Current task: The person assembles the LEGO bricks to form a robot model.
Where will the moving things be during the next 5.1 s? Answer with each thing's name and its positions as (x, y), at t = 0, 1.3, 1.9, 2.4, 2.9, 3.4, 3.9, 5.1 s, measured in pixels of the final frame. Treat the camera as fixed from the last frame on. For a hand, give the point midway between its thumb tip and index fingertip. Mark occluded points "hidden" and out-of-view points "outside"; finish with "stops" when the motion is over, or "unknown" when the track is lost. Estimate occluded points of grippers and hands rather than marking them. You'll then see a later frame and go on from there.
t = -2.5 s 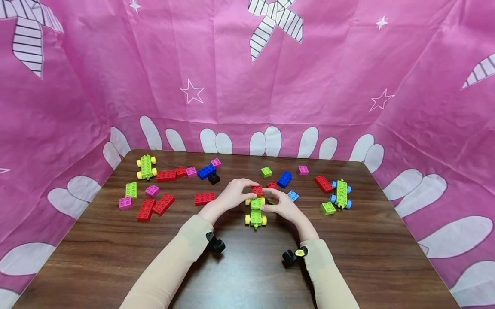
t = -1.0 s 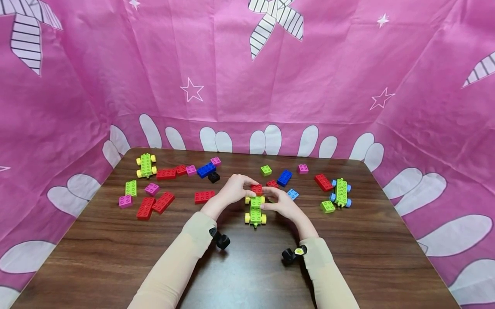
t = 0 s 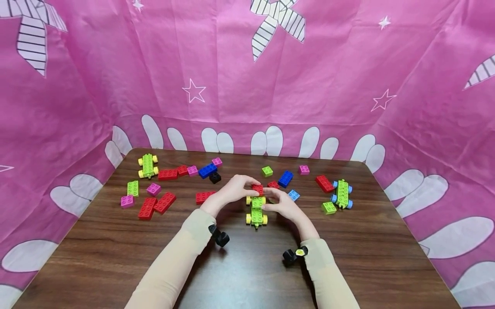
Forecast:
small red square brick: (258, 191) (258, 191) (258, 191) (258, 191) (257, 190) (258, 190) (259, 186) (257, 175)
green yellow-wheeled car base with green brick: (257, 210) (257, 210) (257, 210) (257, 210) (257, 210) (257, 210) (259, 207) (257, 194)
right hand: (267, 199) (267, 199) (267, 199) (267, 197) (266, 196) (265, 196) (267, 193) (264, 181)

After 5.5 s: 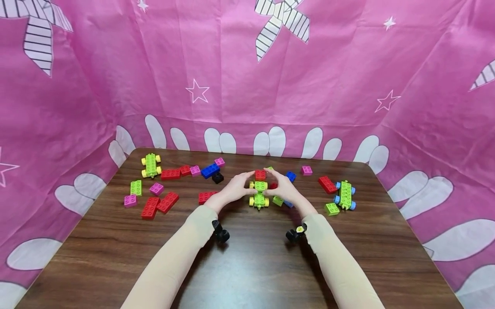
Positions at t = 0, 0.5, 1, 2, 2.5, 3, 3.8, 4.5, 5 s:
left hand: (261, 181) (255, 179) (223, 170) (162, 162) (155, 164) (154, 165) (153, 168) stops
right hand: (267, 181) (267, 181) (268, 179) (270, 180) (275, 185) (277, 189) (276, 192) stops

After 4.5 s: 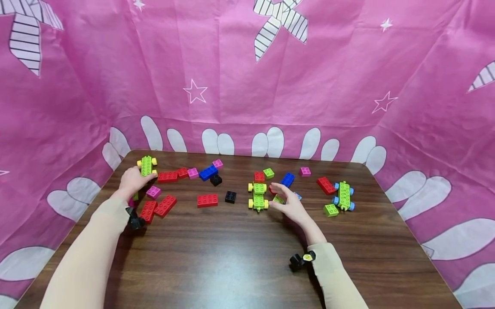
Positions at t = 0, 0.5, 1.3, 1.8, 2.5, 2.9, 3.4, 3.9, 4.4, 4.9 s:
plain green yellow-wheeled car base: (146, 167) (146, 167) (145, 163) (159, 155) (203, 164) (225, 177) (241, 196) (247, 213) (247, 225) (247, 232)
left hand: (150, 174) (148, 173) (147, 166) (160, 160) (205, 172) (225, 186) (241, 205) (247, 223) (247, 237) (247, 244)
right hand: (275, 194) (275, 194) (275, 193) (266, 192) (251, 187) (253, 180) (253, 189) (256, 207) (257, 219) (258, 228)

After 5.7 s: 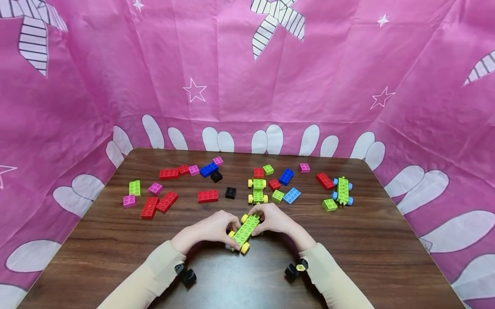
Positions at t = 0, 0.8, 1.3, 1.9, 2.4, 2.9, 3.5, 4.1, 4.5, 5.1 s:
left hand: (244, 244) (242, 238) (243, 227) (244, 229) unknown

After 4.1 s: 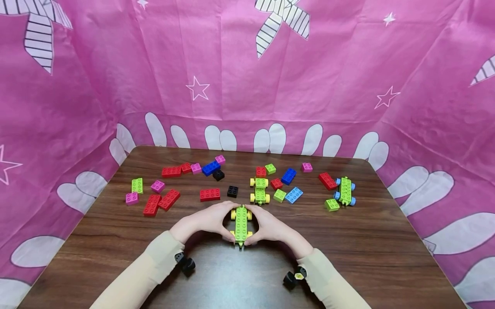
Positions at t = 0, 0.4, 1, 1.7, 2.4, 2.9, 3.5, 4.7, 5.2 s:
small pink square brick: (196, 167) (196, 167) (196, 167) (196, 167) (196, 168) (197, 168) (197, 163) (233, 199) (238, 211)
left hand: (243, 224) (235, 204) (207, 172) (202, 167) (202, 168) (202, 168) (203, 163) (241, 201) (246, 214)

